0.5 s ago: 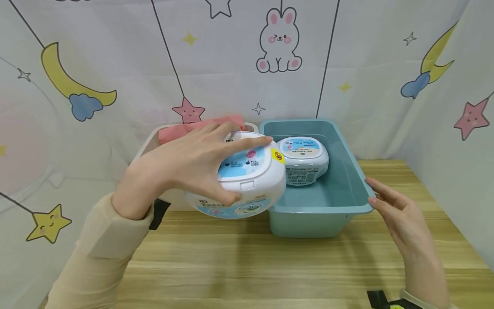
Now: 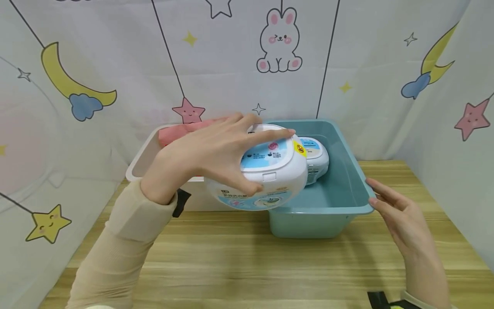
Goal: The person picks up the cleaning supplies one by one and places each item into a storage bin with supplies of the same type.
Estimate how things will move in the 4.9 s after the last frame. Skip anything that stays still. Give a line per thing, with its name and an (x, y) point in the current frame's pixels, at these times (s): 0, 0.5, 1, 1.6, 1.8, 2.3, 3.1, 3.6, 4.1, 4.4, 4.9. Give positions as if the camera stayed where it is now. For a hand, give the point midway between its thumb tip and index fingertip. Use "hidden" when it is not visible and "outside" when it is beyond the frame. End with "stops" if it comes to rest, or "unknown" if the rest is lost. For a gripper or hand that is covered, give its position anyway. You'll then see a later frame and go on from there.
white laundry pod tub with blue label and yellow sticker: (257, 169) (281, 165) (302, 165) (317, 169) (318, 169) (317, 170) (316, 174) (314, 179) (311, 183) (310, 185) (309, 188)
left hand: (272, 162) (295, 156) (317, 158) (333, 163) (334, 162) (333, 164) (331, 170) (329, 173) (326, 178) (325, 180) unknown

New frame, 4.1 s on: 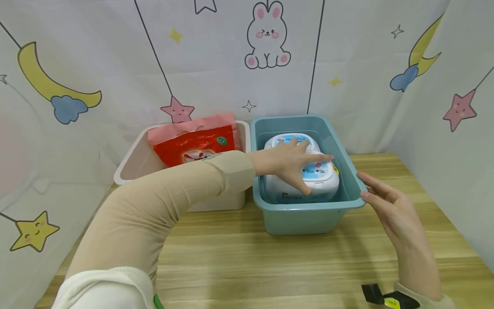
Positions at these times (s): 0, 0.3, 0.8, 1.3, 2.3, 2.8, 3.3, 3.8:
white laundry pod tub with blue label and yellow sticker: (303, 179) (301, 182) (300, 184) (300, 186) stops
right hand: (352, 183) (353, 183) (353, 184) (353, 184) (354, 183) (354, 184) (355, 182) (357, 172)

